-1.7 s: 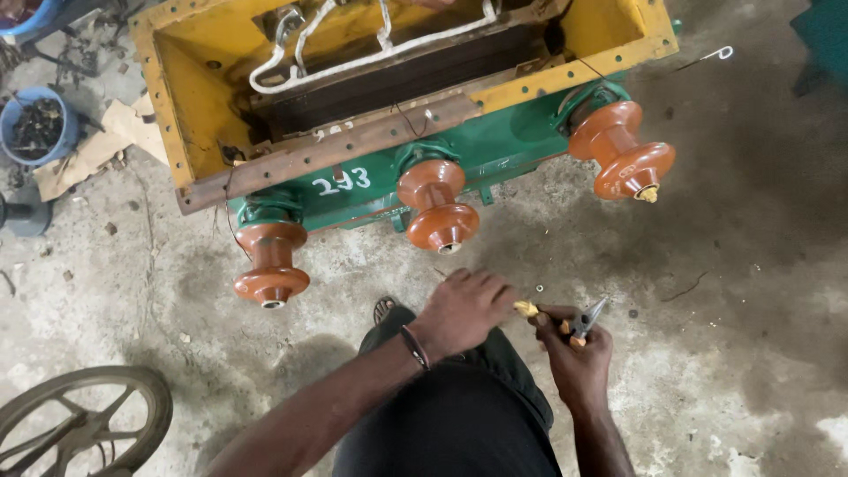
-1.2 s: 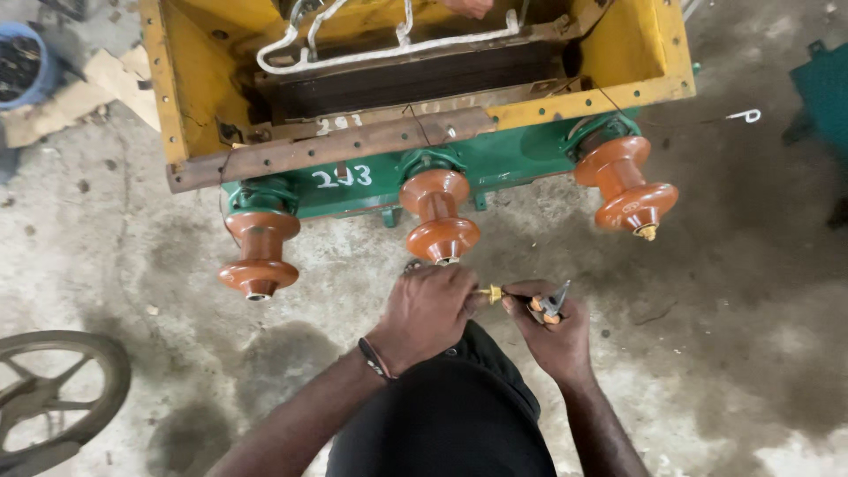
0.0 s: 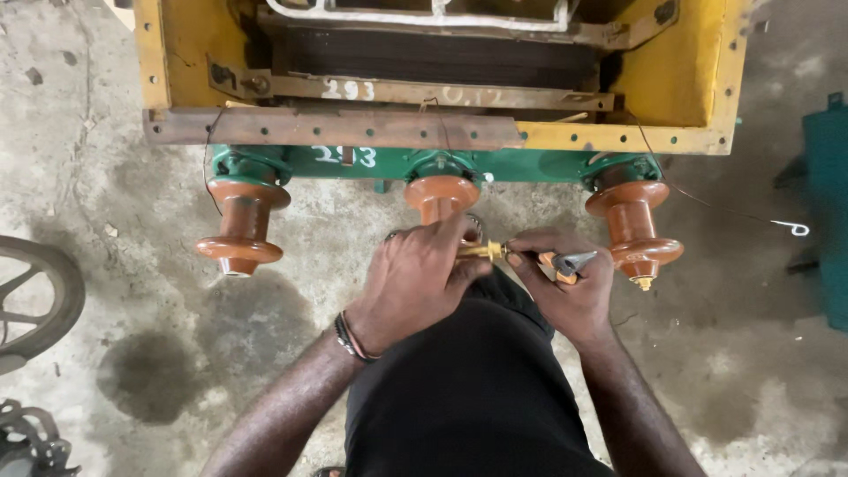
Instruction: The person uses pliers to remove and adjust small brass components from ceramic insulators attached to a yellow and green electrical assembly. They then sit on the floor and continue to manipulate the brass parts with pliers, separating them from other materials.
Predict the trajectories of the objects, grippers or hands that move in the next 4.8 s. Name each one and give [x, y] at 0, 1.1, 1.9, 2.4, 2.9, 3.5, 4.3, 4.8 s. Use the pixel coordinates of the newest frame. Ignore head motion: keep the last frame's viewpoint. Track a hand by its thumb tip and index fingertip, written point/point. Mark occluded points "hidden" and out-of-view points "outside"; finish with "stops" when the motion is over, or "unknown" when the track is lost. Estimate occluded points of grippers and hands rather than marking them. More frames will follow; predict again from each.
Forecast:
orange-handled needle-nose pliers: [566, 265] [565, 181] [540, 183] [526, 193] [518, 198] [515, 175] [520, 185] [538, 199]
brass terminal rod: [485, 250] [461, 182] [470, 173] [457, 195] [464, 190] [468, 190] [474, 207] [438, 204]
small brass screw: [506, 249] [494, 187] [490, 187] [476, 188] [477, 188] hidden hidden hidden
left hand: [475, 266]/[464, 243] [478, 189]/[480, 175] [470, 197]/[470, 170] [436, 208]/[439, 190] [444, 200]/[453, 174] [455, 199]/[452, 173] [462, 226]/[458, 200] [436, 214]/[438, 179]
right hand: [510, 259]/[515, 246] [506, 193]/[508, 180] [493, 193]/[497, 178] [478, 187]/[487, 174] [480, 179]/[491, 182] [486, 173]/[490, 199] [488, 181]/[498, 210] [533, 212]/[511, 199]

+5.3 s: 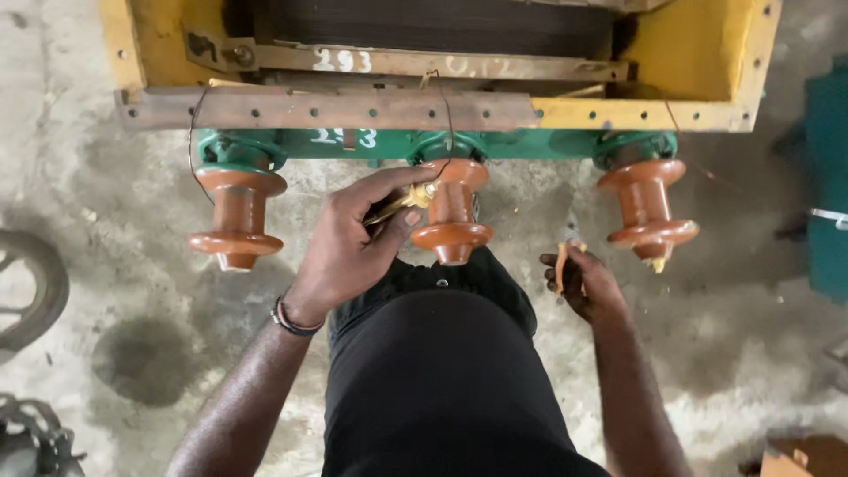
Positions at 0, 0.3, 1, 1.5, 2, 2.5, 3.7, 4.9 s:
orange-handled needle-nose pliers: [571, 244] [554, 271] [440, 210] [443, 214] [456, 237] [472, 251] [441, 214] [453, 229]
brass terminal rod: [412, 199] [402, 204] [398, 193] [401, 203] [429, 204] [401, 212] [398, 188] [422, 196]
thin copper lead wire: [449, 126] [433, 137] [433, 135] [443, 149] [440, 130] [409, 134] [423, 118] [444, 124]
left hand: [413, 213]/[428, 175] [402, 219]/[419, 189] [397, 204]/[412, 177] [397, 205]/[403, 231] [408, 215]/[408, 206] [395, 225]/[411, 190] [385, 192]/[381, 173] [408, 203]/[402, 191]
right hand: [576, 242]/[560, 248] [535, 282]/[526, 272] [430, 226]/[436, 216] [438, 230]/[465, 203] [447, 263]/[464, 252] [461, 269]/[473, 227] [437, 240]/[446, 209] [440, 245]/[458, 227]

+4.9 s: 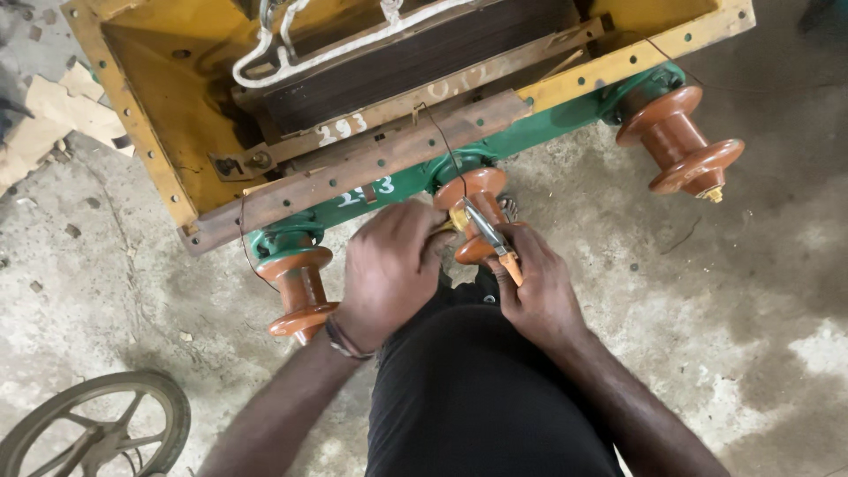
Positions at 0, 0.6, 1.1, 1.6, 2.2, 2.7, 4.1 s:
orange-handled needle-nose pliers: [493, 238] [501, 246] [495, 248] [502, 250] [513, 245] [516, 254] [525, 212]
brass terminal rod: [453, 220] [463, 223] [460, 223] [457, 227] [450, 239] [434, 222] [450, 246]
small brass screw: hidden hidden hidden hidden hidden [493, 222] [484, 241]
thin copper lead wire: [449, 151] [453, 155] [451, 151] [454, 157] [455, 157] [456, 159] [459, 172]
left hand: [443, 231]/[434, 223] [458, 230]/[455, 203] [446, 231]/[443, 218] [453, 237]/[446, 225] [448, 241]/[444, 243] [466, 243]/[457, 232] [481, 252]/[471, 240]
right hand: [487, 258]/[497, 235] [502, 271]/[508, 244] [498, 271]/[505, 247] [500, 267]/[510, 236] [511, 266]/[515, 238] [508, 271]/[507, 252] [493, 242]/[497, 232]

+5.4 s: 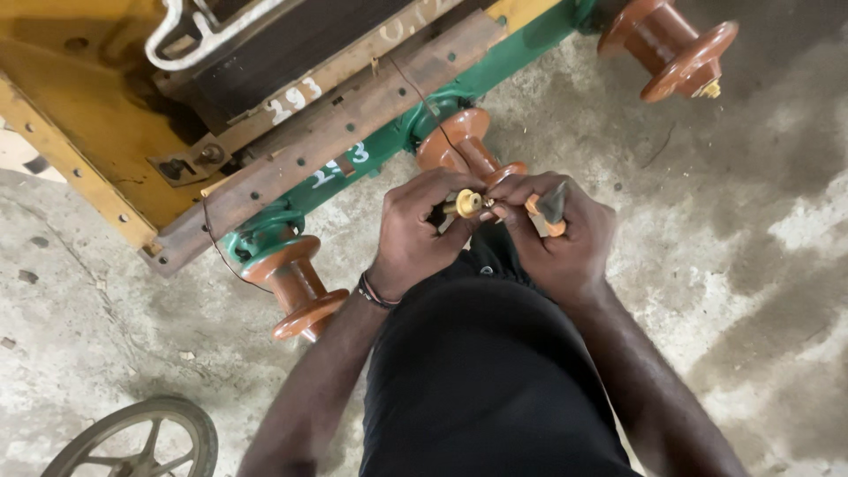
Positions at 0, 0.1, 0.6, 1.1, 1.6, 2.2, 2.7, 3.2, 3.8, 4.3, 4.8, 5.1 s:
orange-handled needle-nose pliers: [549, 211] [561, 192] [635, 214] [691, 222] [720, 184] [706, 191] [731, 174] [734, 192] [719, 230] [695, 250] [673, 225] [695, 192]
brass terminal rod: [464, 205] [464, 206] [533, 223] [616, 222] [678, 208] [718, 205] [743, 197] [726, 209] [710, 233] [715, 242] [676, 239] [587, 219]
small brass screw: [489, 203] [494, 194] [547, 216] [619, 218] [650, 204] [668, 208] [688, 202] [693, 210] hidden hidden hidden hidden
left hand: [479, 212]/[480, 185] [477, 214]/[479, 185] [521, 233]/[527, 187] [570, 243]/[589, 205] [627, 230]/[635, 201] [655, 225]/[672, 198] [678, 221]/[692, 195] [671, 231]/[683, 206] [667, 251]/[672, 234] [686, 256]/[680, 246] [645, 251]/[647, 240] [586, 255]/[594, 236]
right hand: [501, 202]/[520, 195] [510, 195]/[529, 183] [560, 217]/[593, 203] [622, 210]/[657, 203] [655, 201]/[662, 187] [678, 205]/[675, 204] [695, 193]/[696, 184] [705, 205]/[705, 197] [688, 234]/[705, 219] [676, 246]/[691, 231] [655, 235]/[658, 231] [670, 212]/[675, 211]

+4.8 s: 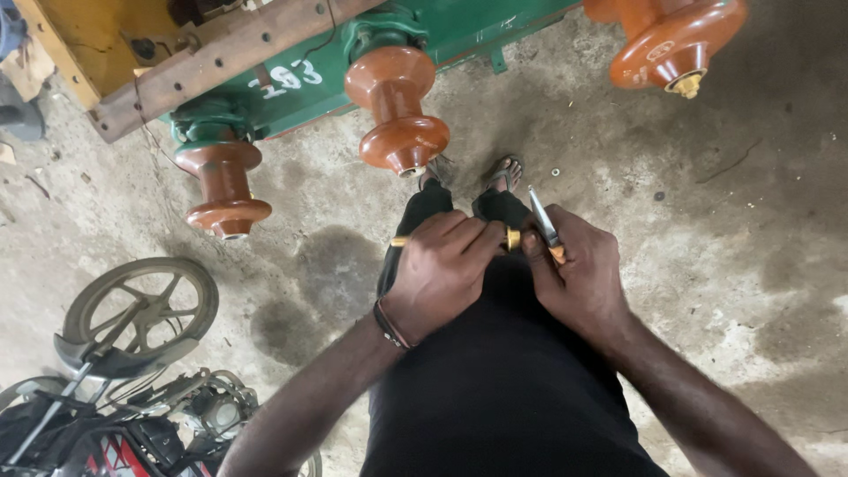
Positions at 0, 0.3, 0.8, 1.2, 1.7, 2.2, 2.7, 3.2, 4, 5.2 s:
orange-handled needle-nose pliers: [547, 229] [595, 202] [651, 209] [727, 176] [730, 94] [756, 243] [648, 229] [550, 220] [402, 191] [404, 147]
brass terminal rod: [506, 238] [447, 194] [433, 208] [415, 203] [419, 194] [409, 177] stops
brass terminal rod: [688, 86] [688, 86] [688, 86] [688, 86] [682, 85] [667, 184] [592, 227] [493, 228] [345, 191] [332, 162]
left hand: [494, 246]/[496, 234] [455, 234]/[466, 217] [435, 247]/[444, 231] [406, 208]/[420, 195] [427, 203]/[418, 173] [550, 240]/[562, 178] [560, 230]/[576, 211] [477, 225]/[469, 211] [341, 197]/[335, 181] [333, 174]/[320, 155]
right hand: [523, 234]/[531, 232] [561, 217]/[568, 217] [625, 209]/[617, 214] [687, 166]/[682, 172] [681, 85]/[697, 94] [693, 226]/[701, 227] [602, 231]/[602, 226] [510, 235]/[519, 223] [370, 206]/[373, 191] [371, 160]/[369, 139]

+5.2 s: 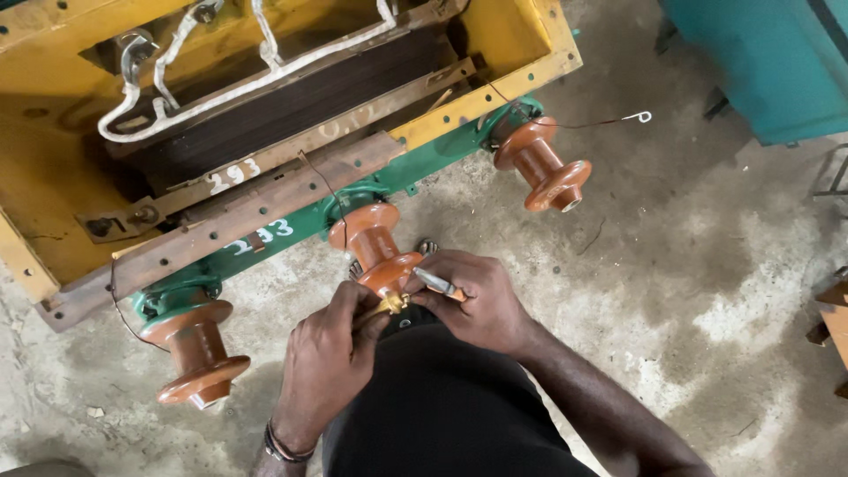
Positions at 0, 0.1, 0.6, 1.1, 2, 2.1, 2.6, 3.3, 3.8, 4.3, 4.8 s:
orange-handled needle-nose pliers: [441, 285] [450, 273] [427, 218] [394, 236] [386, 221] [384, 226] [380, 246] [379, 246] [392, 238] [399, 246] [468, 251]
brass terminal rod: [387, 306] [383, 301] [316, 259] [323, 273] [320, 285] [328, 285] [334, 286] [341, 287] [348, 280] [357, 279] [327, 278]
small brass screw: hidden hidden [384, 246] [362, 258] [352, 265] [351, 268] [356, 271] hidden hidden hidden [347, 259]
left hand: [379, 315]/[365, 302] [367, 304]/[359, 303] [359, 259]/[352, 237] [359, 265]/[352, 246] [327, 295]/[323, 280] [334, 297]/[326, 281] [330, 298]/[327, 282] [335, 289]/[324, 296] [357, 288]/[337, 288] [354, 285]/[349, 275] [343, 281]/[335, 249]
right hand: [414, 298]/[415, 284] [421, 288]/[423, 277] [399, 246]/[393, 235] [367, 255]/[366, 244] [363, 264]/[357, 250] [363, 266]/[356, 252] [354, 261]/[372, 262] [352, 256]/[373, 264] [366, 247]/[379, 253] [377, 251]/[386, 255] [464, 255]/[450, 243]

